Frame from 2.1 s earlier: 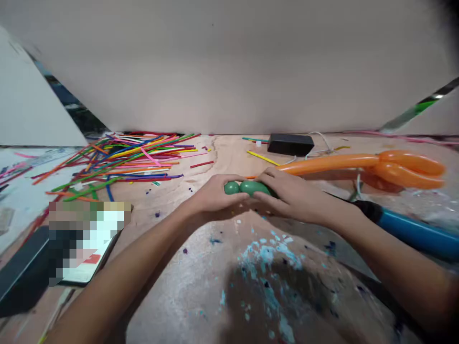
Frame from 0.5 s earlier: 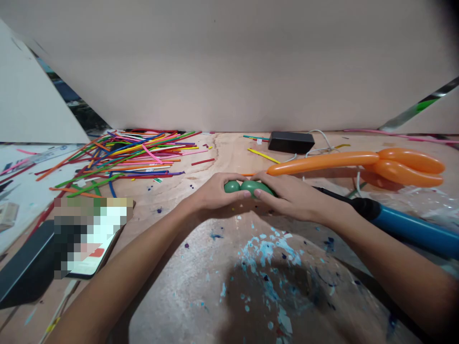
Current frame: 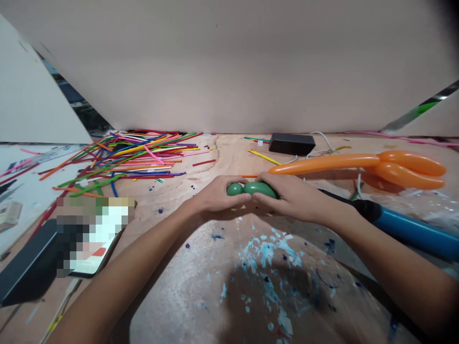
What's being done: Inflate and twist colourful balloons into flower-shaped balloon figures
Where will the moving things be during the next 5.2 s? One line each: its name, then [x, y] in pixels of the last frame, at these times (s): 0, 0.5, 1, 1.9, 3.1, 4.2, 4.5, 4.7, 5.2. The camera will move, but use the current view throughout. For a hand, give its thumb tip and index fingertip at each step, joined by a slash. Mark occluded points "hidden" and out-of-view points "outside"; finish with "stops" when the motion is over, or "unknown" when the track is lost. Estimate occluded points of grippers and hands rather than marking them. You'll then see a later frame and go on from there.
green inflated twisting balloon: [258, 189] [258, 191] [252, 187] [252, 186] [248, 177] [260, 169] [262, 165] [266, 158] [261, 145]
left hand: [253, 198]/[251, 191] [253, 193]/[251, 195] [184, 176]/[182, 160] [138, 198]/[140, 179] [244, 177]/[242, 183] [251, 175]/[247, 178] [249, 165]/[241, 181] [255, 161]/[252, 165] [252, 141]/[247, 153]
right hand: [254, 194]/[259, 192] [251, 200]/[253, 192] [257, 193]/[262, 191] [259, 193]/[263, 187] [240, 185]/[242, 174] [257, 174]/[255, 155] [263, 170]/[266, 162] [268, 162]/[266, 152] [270, 151]/[266, 148]

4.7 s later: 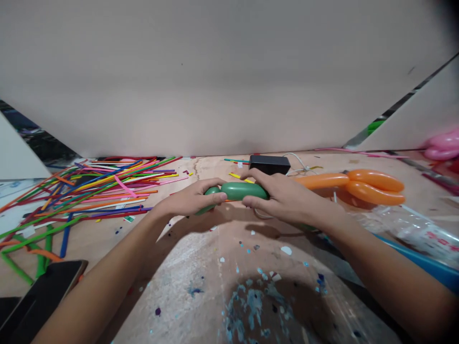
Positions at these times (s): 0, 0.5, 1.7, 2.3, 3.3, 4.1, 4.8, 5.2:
green inflated twisting balloon: [242, 191] [235, 180] [241, 186] [231, 207] [238, 198] [247, 218] [241, 214] [230, 198]
left hand: [230, 197]/[229, 197] [223, 179]/[221, 187] [204, 195]/[206, 180] [222, 212]/[229, 202] [231, 202]/[228, 190] [225, 154]/[226, 148] [241, 184]/[246, 179] [225, 167]/[224, 165]
right hand: [243, 197]/[242, 182] [243, 186]/[241, 180] [268, 198]/[259, 178] [235, 212]/[240, 210] [235, 197]/[230, 207] [243, 181]/[239, 221] [246, 185]/[226, 223] [229, 195]/[223, 206]

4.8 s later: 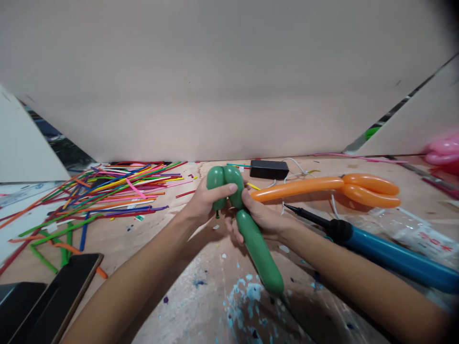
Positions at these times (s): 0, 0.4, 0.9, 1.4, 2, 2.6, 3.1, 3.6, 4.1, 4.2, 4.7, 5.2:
green inflated twisting balloon: [240, 212] [231, 198] [228, 187] [220, 179] [233, 202] [231, 181] [236, 177] [231, 187] [239, 181] [238, 181] [230, 181] [238, 192]
left hand: [240, 185]/[245, 181] [226, 171]/[226, 169] [223, 166]/[217, 166] [224, 169]/[219, 167] [216, 174]/[230, 166] [235, 183]/[229, 178] [237, 187]/[232, 174] [231, 190]/[225, 186] [240, 189]/[235, 175] [244, 193]/[238, 175] [236, 198]/[229, 198] [236, 205]/[230, 204]
right hand: [245, 187]/[227, 221] [231, 196]/[225, 206] [222, 209]/[231, 184] [233, 199]/[230, 205] [226, 195]/[223, 212] [238, 187]/[237, 192] [242, 189]/[240, 193] [238, 188]/[235, 191] [239, 186]/[233, 185] [239, 189]/[232, 188] [241, 198]/[231, 194] [237, 198]/[237, 175]

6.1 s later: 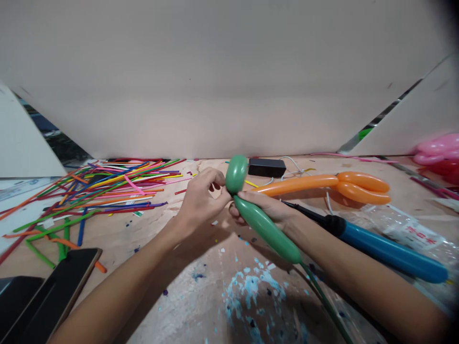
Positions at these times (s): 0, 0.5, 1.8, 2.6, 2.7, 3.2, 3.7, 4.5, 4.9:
green inflated twisting balloon: [239, 195] [239, 186] [226, 193] [225, 190] [228, 194] [231, 197] [230, 207] [228, 214] [218, 210]
left hand: [224, 190]/[222, 192] [234, 196]/[236, 198] [225, 181]/[227, 181] [217, 195]/[225, 175] [217, 201]/[229, 178] [228, 209]/[228, 192] [235, 226]/[226, 194] [223, 226]/[226, 220] [226, 218]/[230, 203]
right hand: [235, 193]/[231, 201] [239, 192]/[230, 193] [224, 202]/[222, 204] [232, 210]/[232, 193] [234, 211]/[239, 191] [230, 215]/[232, 194] [233, 223]/[237, 210] [232, 221]/[231, 218] [232, 218]/[230, 204]

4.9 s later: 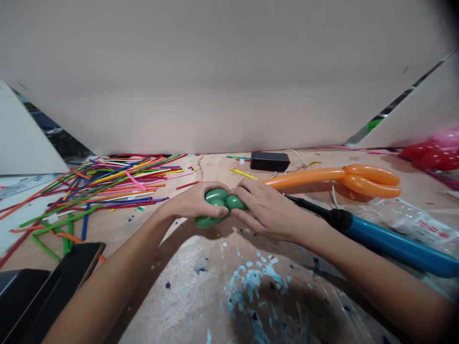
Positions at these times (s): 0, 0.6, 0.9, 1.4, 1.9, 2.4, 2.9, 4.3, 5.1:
green inflated twisting balloon: [219, 204] [232, 206] [231, 208] [217, 208] [230, 200] [231, 193] [231, 191] [227, 196] [230, 200]
left hand: [227, 213]/[231, 197] [227, 213]/[234, 193] [224, 215]/[235, 197] [231, 211]/[233, 197] [239, 216]/[235, 172] [229, 195]/[221, 173] [227, 203]/[224, 188] [225, 195]/[227, 186] [227, 199]/[233, 181]
right hand: [233, 212]/[232, 198] [237, 218]/[235, 209] [238, 212]/[243, 217] [240, 208]/[236, 206] [239, 214]/[241, 207] [239, 196]/[244, 196] [241, 198]/[239, 195] [234, 196]/[231, 191] [230, 194]/[233, 192]

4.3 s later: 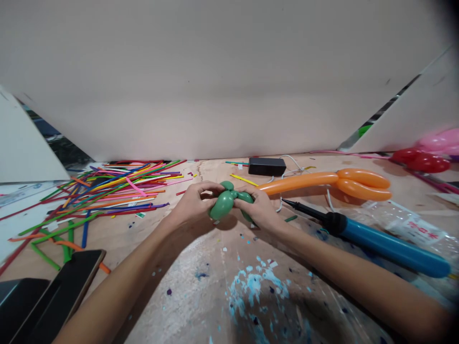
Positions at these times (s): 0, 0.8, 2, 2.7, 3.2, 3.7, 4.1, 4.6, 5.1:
green inflated twisting balloon: [227, 202] [230, 205] [223, 223] [225, 224] [225, 224] [225, 224] [225, 224] [221, 226] [238, 185]
orange balloon flower: [337, 179] [337, 179] [337, 179] [337, 179] [337, 179] [331, 175] [327, 172] stops
bunch of uninflated multicoloured balloons: hidden hidden [146, 171] [179, 146] hidden hidden hidden hidden hidden
teal uninflated balloon: hidden hidden hidden [167, 128] [234, 208] [245, 218] [238, 203] outside hidden
left hand: [225, 200]/[226, 192] [227, 204]/[232, 187] [155, 177]/[150, 164] [184, 139]/[186, 147] [251, 169]/[253, 151] [213, 210]/[218, 212] [220, 194]/[220, 196] [224, 234]/[227, 206] [233, 206]/[237, 181]
right hand: [233, 201]/[230, 196] [230, 199]/[232, 197] [243, 231]/[234, 222] [206, 181]/[204, 162] unknown

